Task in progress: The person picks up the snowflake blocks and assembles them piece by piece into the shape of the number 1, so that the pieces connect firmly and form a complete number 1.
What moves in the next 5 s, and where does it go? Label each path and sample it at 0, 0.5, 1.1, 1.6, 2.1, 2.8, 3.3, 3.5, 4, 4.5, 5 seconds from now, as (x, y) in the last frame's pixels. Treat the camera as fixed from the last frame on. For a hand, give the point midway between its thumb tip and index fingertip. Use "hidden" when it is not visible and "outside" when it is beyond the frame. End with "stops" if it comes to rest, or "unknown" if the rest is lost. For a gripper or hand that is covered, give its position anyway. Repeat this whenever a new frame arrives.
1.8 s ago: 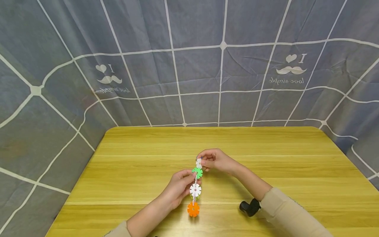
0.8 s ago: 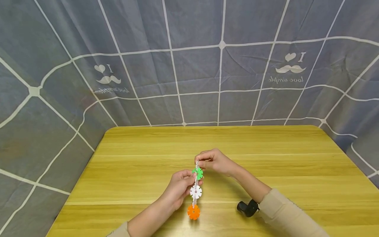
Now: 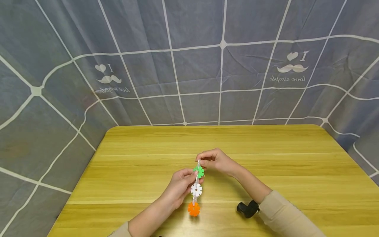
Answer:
orange, white and green snowflake block chain: (196, 190) (196, 191) (197, 192) (197, 194) (188, 191) (177, 191) (178, 191) (178, 191) (180, 193) (185, 196) (189, 197)
white snowflake block: (198, 164) (199, 164) (198, 166) (198, 167) (189, 165) (178, 165) (177, 165) (178, 166) (180, 168) (186, 169) (191, 171)
yellow snowflake block: hidden hidden hidden hidden (196, 193) (196, 193) (195, 192) (195, 192) (198, 187) (200, 172) (199, 165)
left hand: (198, 173) (198, 170) (198, 168) (197, 169) (189, 166) (178, 167) (178, 167) (178, 167) (180, 169) (186, 171) (191, 172)
right hand: (196, 163) (196, 163) (195, 164) (195, 162) (196, 165) (191, 185) (191, 195) (192, 196) (195, 188) (198, 172) (196, 163)

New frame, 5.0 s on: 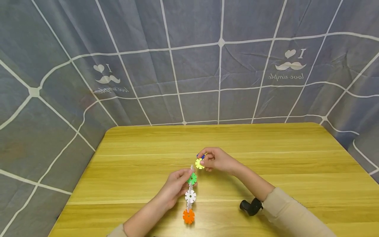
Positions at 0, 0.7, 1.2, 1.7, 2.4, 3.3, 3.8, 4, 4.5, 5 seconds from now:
orange, white and green snowflake block chain: (190, 196) (194, 197) (195, 198) (196, 197) (196, 194) stops
white snowflake block: (192, 170) (197, 171) (199, 171) (199, 170) (200, 169) (201, 168) (202, 168) (201, 167) stops
left hand: (192, 171) (197, 171) (198, 172) (199, 171) (200, 170) (201, 168) (201, 168) (200, 165) (198, 165) (195, 166)

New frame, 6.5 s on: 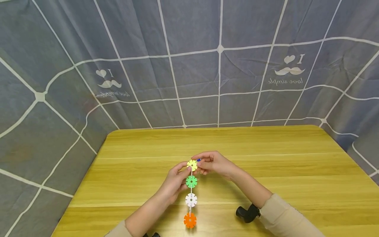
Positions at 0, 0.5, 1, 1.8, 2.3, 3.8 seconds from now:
orange, white and green snowflake block chain: (191, 199) (184, 199) (173, 200) (168, 199) (166, 198) (172, 199)
white snowflake block: (192, 173) (184, 173) (174, 174) (168, 173) (167, 173) (174, 173)
yellow snowflake block: (192, 165) (184, 165) (175, 166) (169, 166) (167, 166) (174, 166)
green snowflake block: hidden hidden (180, 181) (180, 181) (179, 181) (187, 169)
left hand: (191, 167) (183, 166) (174, 167) (167, 168) (165, 168) (173, 168)
right hand: (193, 163) (195, 165) (190, 168) (177, 177) (176, 182) (184, 169)

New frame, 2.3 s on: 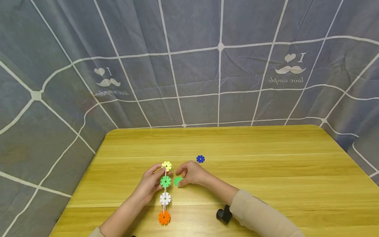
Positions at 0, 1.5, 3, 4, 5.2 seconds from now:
orange, white and green snowflake block chain: (165, 198) (172, 199) (186, 202) (186, 204) (187, 206)
white snowflake block: (166, 173) (173, 173) (189, 174) (192, 177) (192, 178)
yellow snowflake block: (166, 166) (173, 166) (191, 167) (194, 169) (195, 171)
green snowflake block: (178, 181) (187, 169) (193, 159) (195, 162) (195, 164)
left hand: (165, 167) (172, 168) (189, 169) (192, 170) (193, 174)
right hand: (175, 182) (184, 169) (191, 157) (193, 160) (192, 162)

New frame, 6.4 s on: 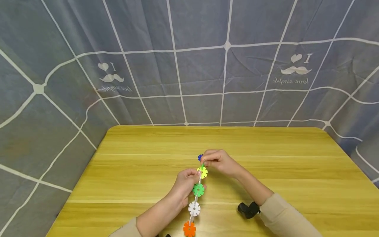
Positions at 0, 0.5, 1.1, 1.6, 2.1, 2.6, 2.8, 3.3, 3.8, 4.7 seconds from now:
orange, white and green snowflake block chain: (194, 209) (195, 206) (196, 205) (199, 207) (204, 207) (206, 207) (205, 207) (200, 206) stops
left hand: (201, 176) (200, 172) (202, 170) (202, 166) (203, 161) (204, 161) (204, 161) (199, 161) (196, 160) (196, 161)
right hand: (200, 165) (199, 161) (201, 158) (198, 159) (198, 159) (198, 159) (199, 157) (203, 151) (202, 155) (200, 160)

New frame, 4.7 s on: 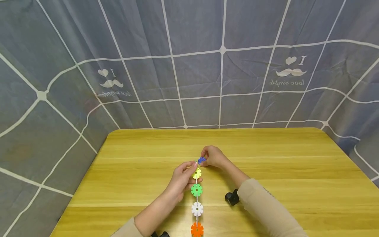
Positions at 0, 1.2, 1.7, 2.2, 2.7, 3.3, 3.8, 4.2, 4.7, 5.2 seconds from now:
orange, white and green snowflake block chain: (197, 209) (197, 211) (196, 211) (197, 210) (192, 213) (194, 213) (198, 211) (202, 210) (206, 206) (205, 199)
white snowflake block: (197, 181) (196, 183) (197, 183) (197, 182) (196, 184) (196, 184) (199, 182) (201, 182) (203, 179) (201, 172)
yellow snowflake block: (197, 173) (197, 175) (198, 175) (198, 174) (199, 176) (199, 176) (200, 174) (201, 174) (203, 171) (199, 164)
green snowflake block: (197, 165) (197, 166) (197, 166) (198, 166) (199, 168) (198, 168) (199, 165) (200, 165) (201, 163) (198, 157)
blue snowflake block: (202, 160) (201, 157) (197, 157) (198, 158) (199, 161) (198, 162) (198, 159) (198, 159) (200, 156) (196, 151)
right hand: (200, 162) (199, 155) (196, 155) (195, 156) (197, 159) (196, 159) (196, 157) (197, 156) (200, 154) (206, 161)

